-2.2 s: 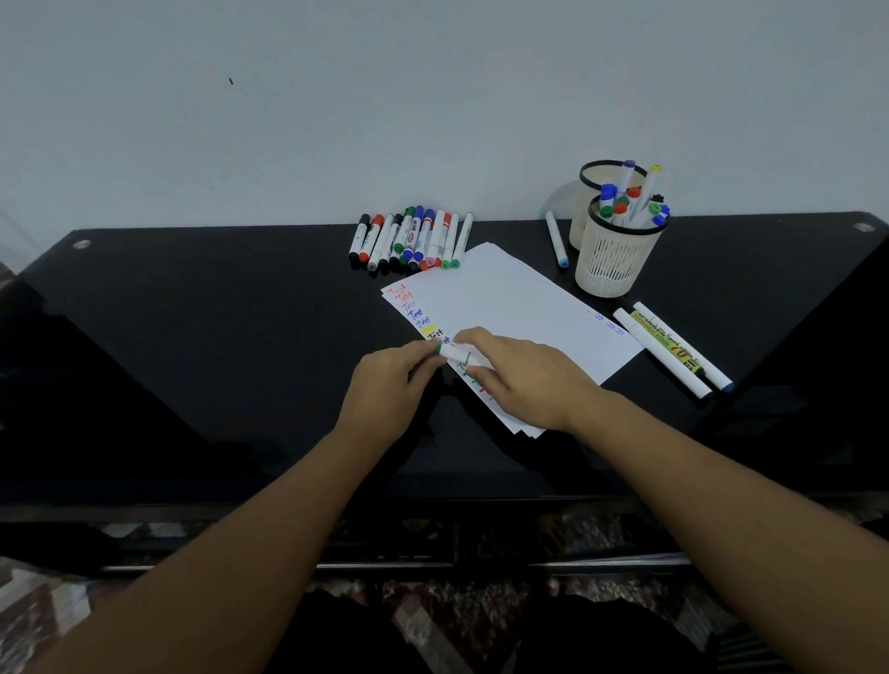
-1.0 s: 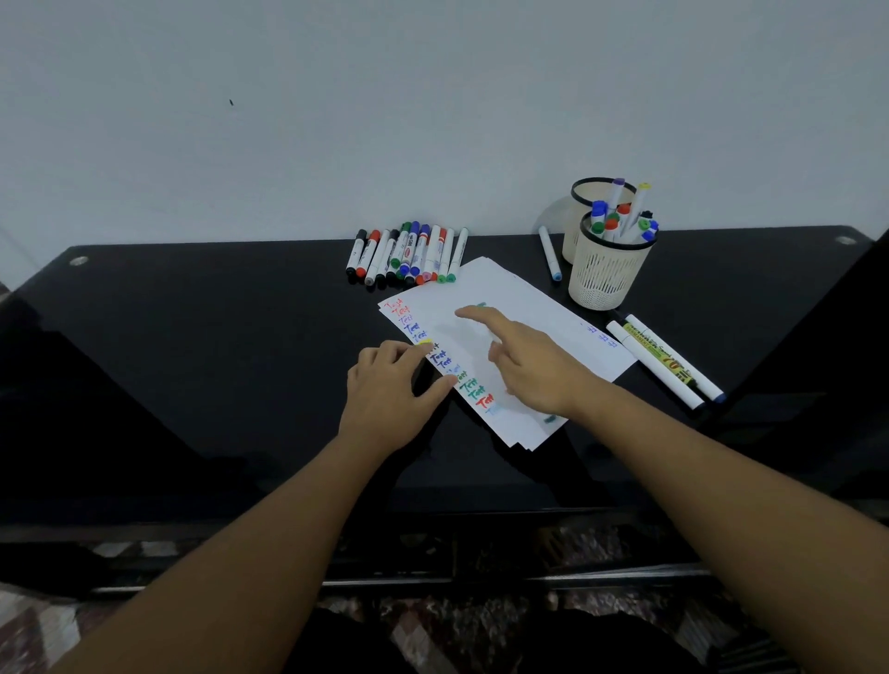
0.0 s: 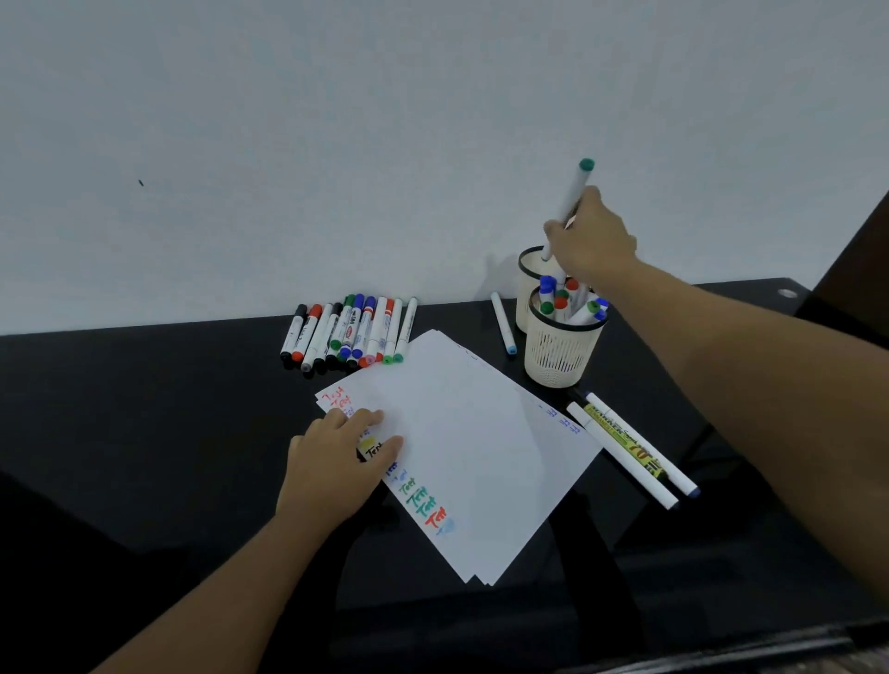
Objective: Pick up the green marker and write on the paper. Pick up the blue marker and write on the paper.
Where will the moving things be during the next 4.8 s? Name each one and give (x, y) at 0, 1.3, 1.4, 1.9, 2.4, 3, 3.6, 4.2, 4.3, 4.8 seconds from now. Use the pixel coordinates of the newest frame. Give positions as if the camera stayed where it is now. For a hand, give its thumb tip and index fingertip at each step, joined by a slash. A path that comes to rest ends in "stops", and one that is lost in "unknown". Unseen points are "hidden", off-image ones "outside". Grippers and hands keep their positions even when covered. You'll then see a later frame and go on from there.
white marker with green ends: (568, 207) (566, 268) (566, 268) (566, 268) hidden hidden hidden hidden hidden hidden
white marker with light blue ends: (503, 324) (503, 324) (501, 318) (502, 319) (428, 326) (467, 456) (472, 429) (518, 455) (509, 460) (537, 496)
left hand: (392, 432)/(378, 410) (392, 431)/(376, 411) (392, 431)/(376, 411) (393, 431)/(376, 410) (385, 424)/(370, 399) (383, 488)/(386, 444) (367, 472)/(364, 454) (399, 500)/(405, 447) (411, 513)/(418, 468) (427, 522)/(422, 472)
right hand: (552, 219)/(568, 216) (479, 360)/(481, 352) (482, 366)/(488, 364) (476, 348)/(488, 356) (421, 334)/(427, 323) (415, 465)/(425, 462) (463, 427)/(433, 434) (476, 435)/(455, 445) (465, 453)/(463, 442) (491, 507)/(486, 515)

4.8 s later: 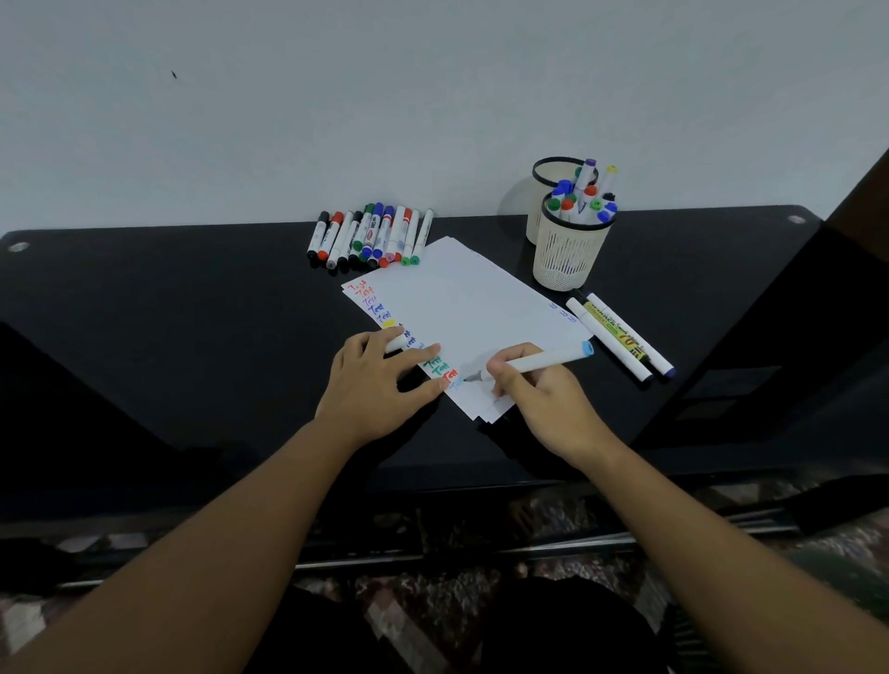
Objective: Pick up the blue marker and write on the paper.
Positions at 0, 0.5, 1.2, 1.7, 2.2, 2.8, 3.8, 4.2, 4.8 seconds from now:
white marker with light blue ends: (533, 363) (523, 368) (520, 369) (523, 369) (527, 366) (527, 366) (510, 355) (472, 350) (459, 357)
left hand: (439, 378)/(435, 347) (441, 380)/(436, 347) (443, 380)/(435, 347) (442, 381)/(435, 347) (443, 380)/(434, 346) (443, 381)/(435, 347) (392, 349)/(390, 341) (396, 347)/(397, 336) (414, 361)/(416, 326)
right hand: (494, 364)/(489, 371) (481, 373)/(480, 376) (484, 373)/(481, 376) (486, 374)/(484, 379) (490, 370)/(488, 374) (488, 371)/(486, 374) (514, 368)/(495, 302) (465, 356)/(459, 340) (444, 361)/(440, 336)

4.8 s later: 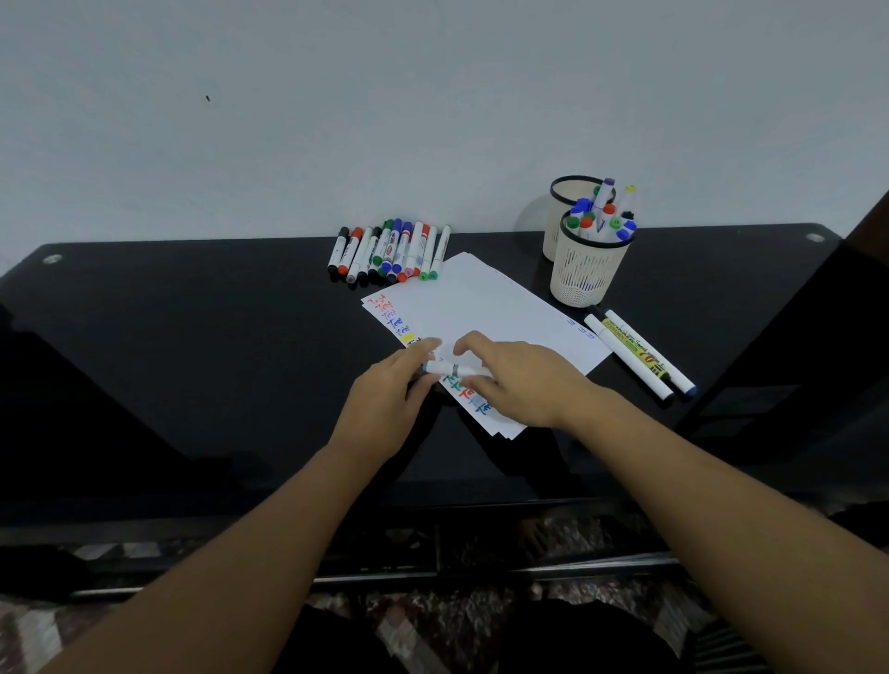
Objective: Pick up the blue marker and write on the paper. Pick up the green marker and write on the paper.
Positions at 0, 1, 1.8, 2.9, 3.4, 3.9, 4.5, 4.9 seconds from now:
white marker with light blue ends: (479, 372) (493, 350) (516, 361) (583, 140) (579, 162) (568, 185) stops
left hand: (434, 376)/(436, 341) (432, 373)/(430, 363) (435, 374)/(431, 361) (453, 336)/(431, 310) (451, 335)/(432, 309) (448, 334)/(427, 309) (441, 332)/(423, 315) (440, 331)/(423, 315)
right hand: (464, 376)/(460, 351) (486, 353)/(486, 334) (500, 341)/(464, 325) (564, 144)/(568, 157) (570, 164)/(586, 173) (481, 174)/(480, 176) (437, 275)/(442, 266) (433, 278)/(443, 263)

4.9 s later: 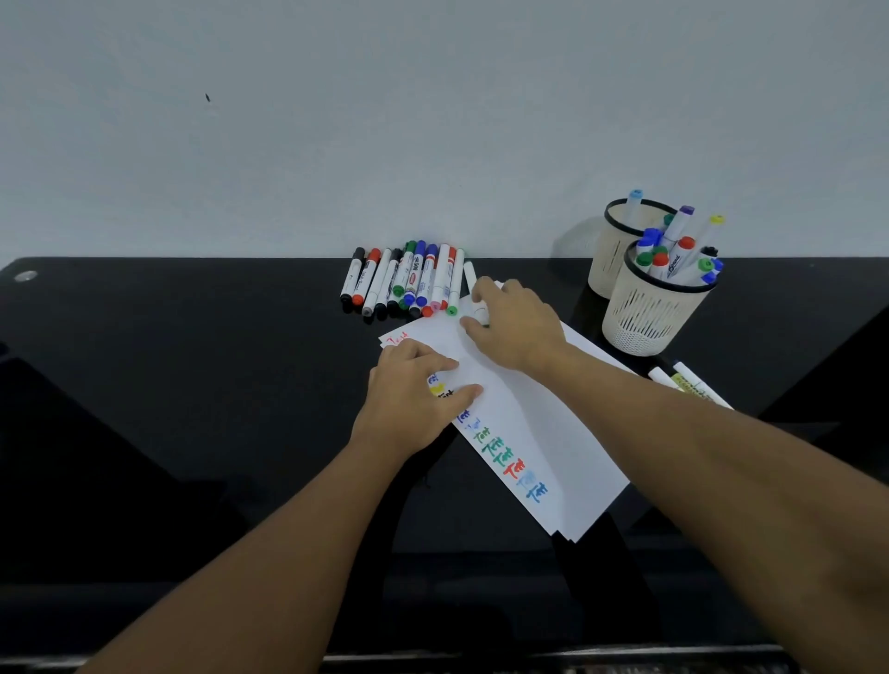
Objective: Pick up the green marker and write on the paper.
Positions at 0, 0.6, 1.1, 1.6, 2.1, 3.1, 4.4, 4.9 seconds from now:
white marker with green ends: (474, 285) (521, 284) (532, 355) (511, 392) (518, 399) (619, 412) (629, 483) (631, 484)
left hand: (476, 384)/(453, 360) (476, 374)/(452, 356) (465, 394)/(462, 382) (460, 396)/(457, 377) (466, 406)/(465, 387) (516, 488)/(507, 429) stops
right hand: (464, 315)/(475, 295) (521, 312)/(520, 296) (495, 365)/(498, 363) (490, 393)/(483, 375) (492, 396)/(484, 383) (586, 403)/(560, 410) (570, 499)/(571, 499) (575, 497)/(576, 499)

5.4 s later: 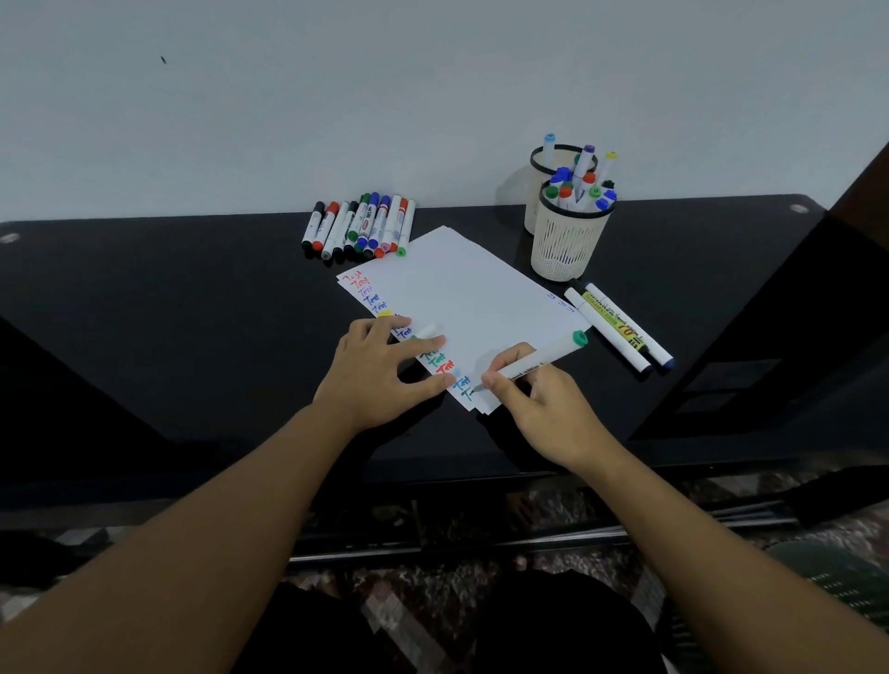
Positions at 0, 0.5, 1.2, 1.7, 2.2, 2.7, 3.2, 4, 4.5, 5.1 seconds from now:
white marker with green ends: (529, 363) (531, 361) (536, 358) (500, 348) (497, 334) (472, 337) (456, 341) (471, 317) (453, 227) (585, 83)
left hand: (445, 373)/(440, 339) (446, 373)/(440, 338) (446, 372)/(439, 338) (410, 344)/(407, 331) (398, 328)/(402, 319) (409, 337)/(417, 325) (413, 337)/(420, 313) (417, 339)/(397, 320) (404, 306)/(395, 289) (403, 302)/(394, 290)
right hand: (488, 373)/(488, 376) (490, 371)/(492, 377) (494, 365)/(494, 367) (513, 359)/(491, 295) (495, 336)/(486, 324) (477, 341)/(463, 328) (442, 337)/(429, 307) (466, 314)/(448, 299) (472, 264)/(475, 236) (564, 95)/(584, 91)

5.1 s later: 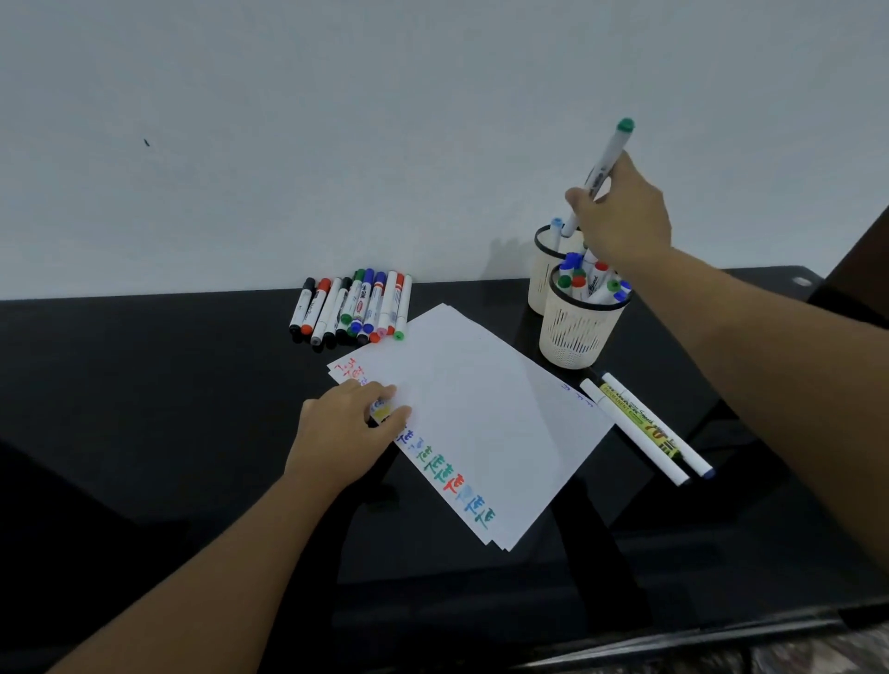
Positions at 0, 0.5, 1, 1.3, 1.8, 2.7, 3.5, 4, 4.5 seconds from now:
white marker with green ends: (597, 177) (587, 215) (577, 249) stops
white marker with light green ends: (403, 307) (403, 307) (403, 307) (401, 308) (417, 317) (442, 379) (463, 360) (460, 373) (464, 376)
left hand: (402, 401)/(391, 384) (401, 401)/(390, 383) (402, 400)/(390, 383) (400, 401)/(388, 384) (402, 399)/(389, 380) (391, 387)/(377, 345) (374, 380)/(371, 367) (349, 386)/(338, 389) (348, 390)/(354, 372)
right hand: (574, 186)/(593, 181) (562, 198)/(587, 195) (406, 325)/(399, 315) (394, 347)/(392, 328) (421, 332)/(423, 324) (429, 374)/(422, 361) (450, 337)/(436, 308) (421, 356)/(437, 359) (419, 368)/(416, 367)

